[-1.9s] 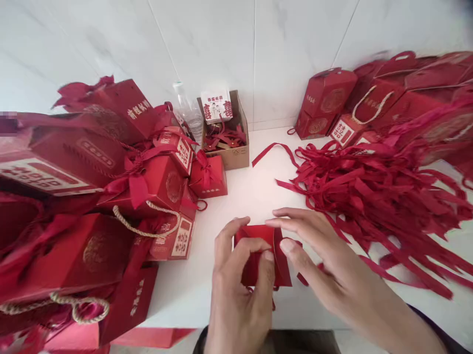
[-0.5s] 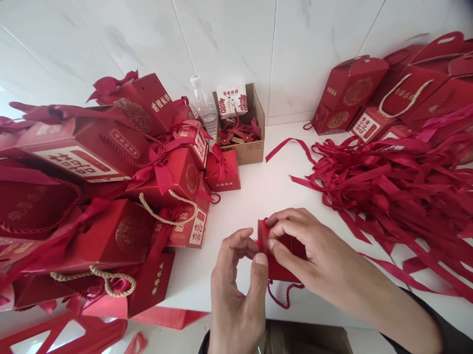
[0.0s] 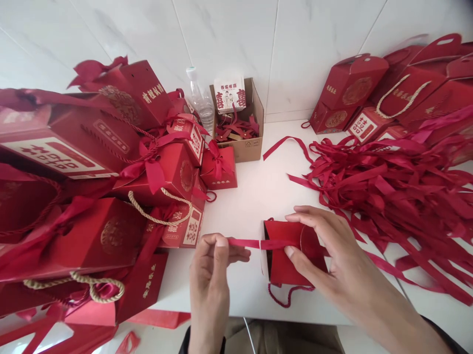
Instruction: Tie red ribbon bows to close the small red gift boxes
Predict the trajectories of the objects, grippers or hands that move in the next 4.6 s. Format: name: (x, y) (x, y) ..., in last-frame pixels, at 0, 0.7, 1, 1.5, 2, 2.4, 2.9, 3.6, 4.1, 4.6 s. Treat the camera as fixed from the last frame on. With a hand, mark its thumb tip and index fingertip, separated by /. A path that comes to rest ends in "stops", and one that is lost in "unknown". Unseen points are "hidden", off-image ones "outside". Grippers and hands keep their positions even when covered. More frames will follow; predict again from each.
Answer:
small red gift box with cord handles: (293, 253) (304, 257) (307, 257) (302, 255) (313, 255) (313, 255) (318, 256) (319, 256) (317, 257) (316, 261)
red satin ribbon: (265, 244) (293, 253) (298, 251) (294, 248) (305, 249) (304, 248) (308, 243) (295, 211) (317, 248) (310, 243)
left hand: (228, 235)/(234, 246) (243, 271)/(258, 280) (273, 248)/(274, 244) (237, 234)/(233, 240) (267, 242)/(265, 249) (259, 241)/(262, 245) (302, 238)/(306, 245) (313, 231)/(308, 265) (315, 232)/(324, 246) (305, 245)/(326, 249)
right hand: (290, 243)/(284, 222) (339, 252)/(329, 239) (332, 253)/(335, 261) (338, 255)/(334, 258) (342, 251)/(342, 272) (344, 251)/(346, 271) (357, 236)/(352, 267) (368, 214)/(342, 162) (337, 262)/(326, 267) (329, 239)/(304, 233)

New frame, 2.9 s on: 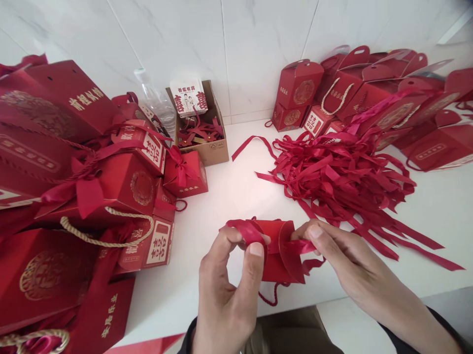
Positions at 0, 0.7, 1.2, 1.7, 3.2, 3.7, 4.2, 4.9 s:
red satin ribbon: (266, 241) (253, 211) (273, 245) (270, 241) (278, 245) (280, 242) (272, 251) (272, 250)
left hand: (257, 239)/(262, 244) (268, 229)/(269, 262) (269, 231)/(280, 241) (266, 243)/(282, 244) unknown
right hand: (305, 227)/(307, 255) (304, 208)/(281, 162) (289, 255)/(284, 260) (284, 234)/(265, 231) (310, 236)/(309, 241) (329, 226)/(347, 248) (315, 236)/(333, 269) (303, 236)/(302, 241)

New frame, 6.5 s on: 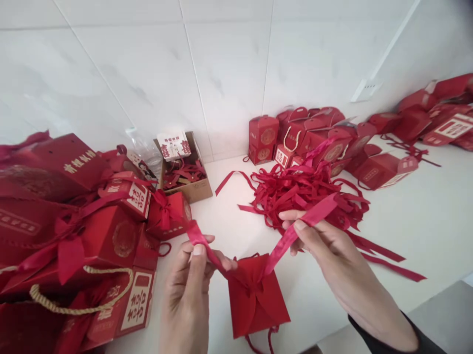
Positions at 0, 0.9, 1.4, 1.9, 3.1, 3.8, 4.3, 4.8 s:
small red gift box with cord handles: (256, 295) (259, 306) (265, 307) (260, 303) (264, 302) (269, 303) stops
red satin ribbon: (255, 282) (264, 262) (260, 296) (260, 269) (259, 301) (253, 299) (259, 336) (255, 323)
left hand: (203, 248)/(211, 249) (242, 256)/(254, 261) (253, 271)/(255, 325) (231, 260)/(258, 267) (258, 284)/(261, 266) (254, 269)/(270, 273) (273, 296)/(270, 298) (262, 278)/(275, 283)
right hand: (294, 221)/(279, 217) (267, 240)/(252, 231) (261, 291)/(242, 257) (316, 284)/(306, 269) (257, 284)/(252, 286) (277, 278)/(264, 259) (283, 291)/(268, 280) (281, 276)/(275, 285)

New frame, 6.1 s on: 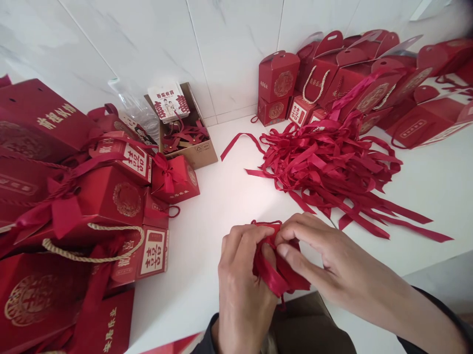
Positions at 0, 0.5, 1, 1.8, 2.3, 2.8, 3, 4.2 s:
small red gift box with cord handles: (279, 258) (278, 258) (278, 255) (280, 248) (281, 249) (281, 249) (282, 248) (286, 255)
red satin ribbon: (272, 269) (275, 255) (276, 254) (281, 255) (278, 256) (276, 253) (282, 242) (307, 202)
left hand: (262, 244)/(276, 234) (264, 247)/(265, 255) (262, 253)/(265, 260) (259, 266)/(267, 276) (253, 282)/(263, 291) (219, 243)/(234, 244) (272, 249)/(277, 240) (258, 256)/(269, 248)
right hand: (282, 244)/(280, 257) (286, 235)/(280, 239) (290, 231)/(287, 235) (303, 218)/(296, 217) (304, 216)/(297, 218) (300, 232)/(285, 225) (296, 228)/(289, 230) (377, 208)/(363, 156)

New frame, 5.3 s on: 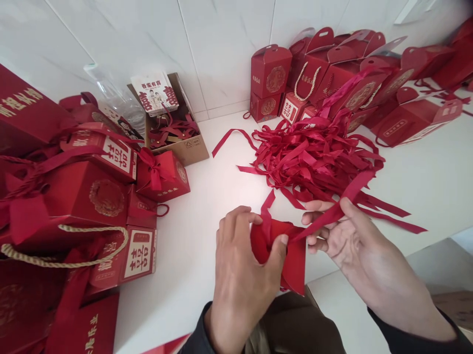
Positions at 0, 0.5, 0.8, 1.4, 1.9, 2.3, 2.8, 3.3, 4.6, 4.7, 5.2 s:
small red gift box with cord handles: (279, 256) (265, 251) (264, 250) (257, 245) (259, 245) (255, 242) (253, 243) (257, 241) (266, 258) (268, 258) (270, 254)
red satin ribbon: (303, 232) (265, 241) (261, 242) (256, 238) (254, 239) (248, 238) (247, 239) (252, 236) (259, 229) (260, 234) (261, 225)
left hand: (271, 232)/(263, 224) (228, 237)/(230, 238) (226, 241)/(227, 244) (218, 238)/(221, 238) (231, 237)/(227, 238) (204, 239)/(216, 244) (206, 241)/(218, 260) (225, 237)/(238, 228) (242, 216)/(267, 227) (248, 220)/(269, 226) (269, 234)/(267, 218)
right hand: (339, 195)/(319, 214) (298, 213)/(304, 214) (286, 221)/(294, 225) (302, 213)/(304, 213) (273, 227)/(271, 233) (276, 230)/(272, 225) (281, 229)/(281, 232) (290, 208)/(297, 234) (299, 232)/(293, 236) (305, 246)/(299, 249) (286, 216)/(283, 204)

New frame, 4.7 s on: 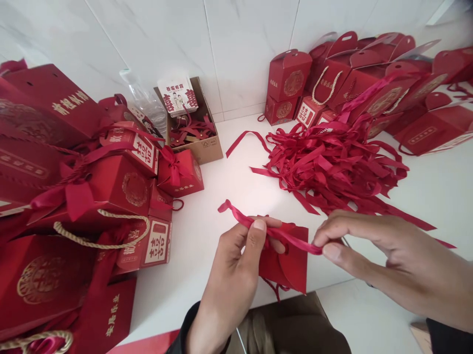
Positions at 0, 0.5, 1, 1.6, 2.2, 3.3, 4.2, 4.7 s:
small red gift box with cord handles: (282, 257) (284, 253) (279, 248) (280, 248) (281, 249) stops
red satin ribbon: (275, 233) (276, 225) (273, 221) (271, 234) (278, 231) (282, 245) stops
left hand: (264, 218)/(283, 226) (285, 233)/(281, 218) (255, 225)/(256, 221) (226, 219)/(242, 223) (266, 232)/(273, 243) (253, 234)/(249, 236) (251, 244)/(242, 237) (249, 249)/(246, 250)
right hand: (320, 248)/(314, 252) (302, 217)/(299, 206) (297, 225)/(297, 227) (301, 234)/(305, 237) (293, 244)/(282, 222) (301, 252)/(326, 266) (315, 254)/(319, 254) (309, 258)/(308, 254)

